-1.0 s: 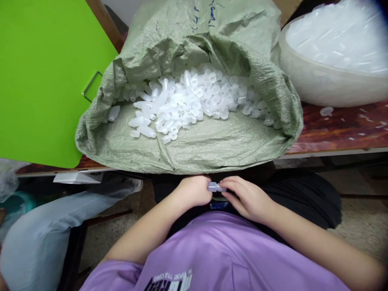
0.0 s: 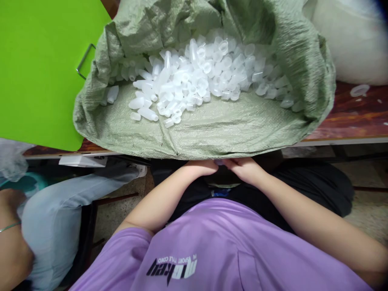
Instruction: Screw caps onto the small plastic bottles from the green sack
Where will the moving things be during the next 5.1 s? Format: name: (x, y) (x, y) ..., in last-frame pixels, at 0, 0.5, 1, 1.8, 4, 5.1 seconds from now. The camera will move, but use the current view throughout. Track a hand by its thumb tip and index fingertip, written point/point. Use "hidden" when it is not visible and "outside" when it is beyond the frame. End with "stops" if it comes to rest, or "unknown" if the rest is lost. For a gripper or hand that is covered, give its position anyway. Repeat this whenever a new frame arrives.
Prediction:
clear plastic cap: hidden hidden hidden hidden (245, 117) (218, 140)
left hand: (215, 165)/(219, 163) (220, 160)/(225, 156) (220, 151)/(222, 146) (122, 106)/(130, 101) unknown
right hand: (223, 161)/(223, 168) (224, 155)/(223, 159) (233, 156)/(232, 162) (226, 101)/(236, 101) (238, 125)/(240, 117) (230, 149)/(214, 146)

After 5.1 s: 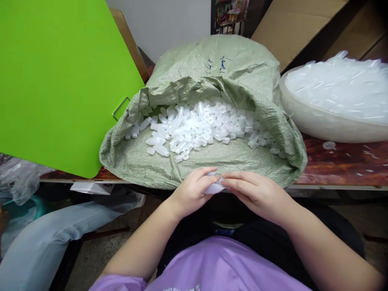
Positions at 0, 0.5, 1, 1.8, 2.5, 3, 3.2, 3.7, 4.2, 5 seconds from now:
bunch of small plastic bottles: (213, 186) (211, 189) (212, 199) (223, 223) (227, 226) (227, 202) (220, 213) (219, 213) (219, 211) (216, 204)
clear plastic cap: (222, 180) (223, 184) (227, 195) (234, 213) (232, 219) hidden hidden hidden hidden hidden
clear plastic cap: hidden hidden hidden hidden hidden hidden hidden (234, 224) (233, 218) (231, 209)
left hand: (216, 192)/(221, 180) (213, 193)/(212, 186) (210, 198)/(213, 190) (218, 214)/(220, 214) (224, 224)/(222, 219) (229, 207)/(236, 198) (230, 223)/(232, 209) (223, 207)/(224, 205) (224, 209)/(224, 207) (222, 204)/(220, 198)
right hand: (232, 189)/(219, 185) (224, 187)/(223, 186) (228, 192)/(225, 192) (234, 210)/(234, 222) (230, 210)/(239, 229) (250, 146)/(254, 142) (246, 146)/(247, 139) (238, 232)/(226, 225) (244, 229)/(232, 222) (233, 208)/(231, 216)

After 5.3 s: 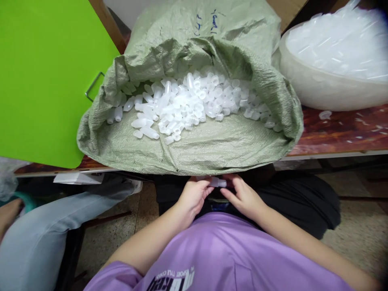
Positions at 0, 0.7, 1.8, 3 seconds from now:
bunch of small plastic bottles: (210, 181) hidden (212, 186) (215, 192)
left hand: (215, 180)/(212, 175) (213, 172)/(210, 169) (220, 188)/(218, 187) (225, 195)/(223, 191)
right hand: (224, 186)/(222, 186) (227, 192)/(226, 191) (239, 202)/(226, 198) (232, 196)/(229, 196)

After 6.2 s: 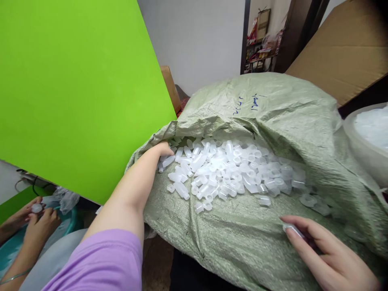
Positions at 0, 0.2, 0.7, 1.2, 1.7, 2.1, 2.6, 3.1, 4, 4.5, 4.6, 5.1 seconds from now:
bunch of small plastic bottles: hidden hidden (199, 169) (232, 248) (236, 276) (237, 270) (239, 271) (243, 273) (240, 289) outside outside outside
clear plastic cap: (293, 231) (293, 231) (298, 221) (286, 278) outside (266, 290) outside (283, 286) outside outside hidden hidden
left hand: (173, 154)/(171, 147) (171, 157)/(170, 147) (201, 180)/(204, 162) (248, 273)/(229, 210) (235, 269)/(244, 246) (239, 264)/(242, 242) (240, 255)/(243, 242) (243, 254)/(251, 244) (241, 272)/(244, 254) outside/(237, 267) outside/(236, 268) outside
right hand: (288, 234)/(282, 220) (287, 234)/(282, 221) (295, 231)/(292, 209) (280, 286)/(280, 265) outside outside outside/(279, 288) (289, 286)/(275, 288) outside outside outside (283, 230)/(280, 215)

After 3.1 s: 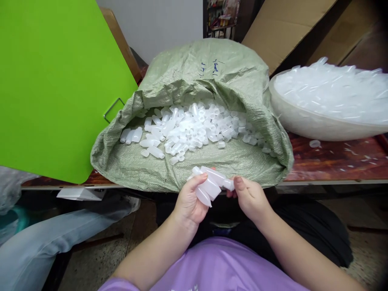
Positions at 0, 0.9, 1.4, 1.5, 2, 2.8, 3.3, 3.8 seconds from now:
bunch of small plastic bottles: (207, 185) (204, 192) (206, 197) (205, 198) (223, 218) (221, 229) (214, 242) (214, 224)
clear plastic cap: (229, 184) (226, 193) (224, 201) hidden hidden hidden hidden hidden
clear plastic cap: (221, 145) (221, 145) (221, 145) (221, 145) (221, 145) (233, 233) (240, 251) (239, 226)
left hand: (206, 174)/(211, 169) (204, 181)/(207, 175) (207, 191)/(202, 181) (206, 190)/(201, 182) (229, 229)/(235, 209) (231, 259)/(229, 219) (218, 265)/(220, 244) (224, 238)/(220, 224)
right hand: (231, 181)/(225, 189) (225, 197)/(224, 192) (223, 200)/(226, 216) (223, 198)/(223, 215) (230, 156)/(229, 150) (237, 245)/(225, 238) (243, 260)/(231, 253) (237, 219)/(234, 225)

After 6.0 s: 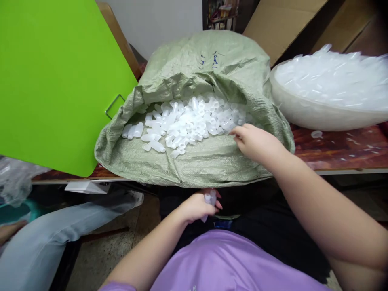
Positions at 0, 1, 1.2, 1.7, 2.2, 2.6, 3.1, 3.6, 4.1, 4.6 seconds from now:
bunch of small plastic bottles: (209, 201) (204, 204) (210, 200) (211, 206) (210, 210) (213, 191) (210, 207) (211, 210) (213, 224) (221, 208)
clear plastic cap: hidden (225, 206) (230, 201) (230, 207) (231, 215) hidden hidden hidden hidden hidden
clear plastic cap: hidden hidden hidden hidden hidden hidden hidden (220, 202) (232, 210) (232, 202)
left hand: (217, 214)/(221, 199) (222, 215)/(218, 204) (225, 211)/(218, 199) (224, 215)/(219, 203) (226, 223)/(218, 214) (216, 195)/(216, 196) (225, 223)/(216, 211) (228, 222)/(228, 216) (221, 209)/(230, 248) (237, 229)/(221, 227)
right hand: (237, 140)/(231, 136) (231, 216)/(220, 207) (229, 202)/(228, 204) (230, 205)/(233, 218) (224, 218)/(238, 226) (231, 143)/(230, 141) (222, 138)/(225, 132) (223, 210)/(215, 198) (238, 218)/(225, 208) (232, 211)/(227, 203)

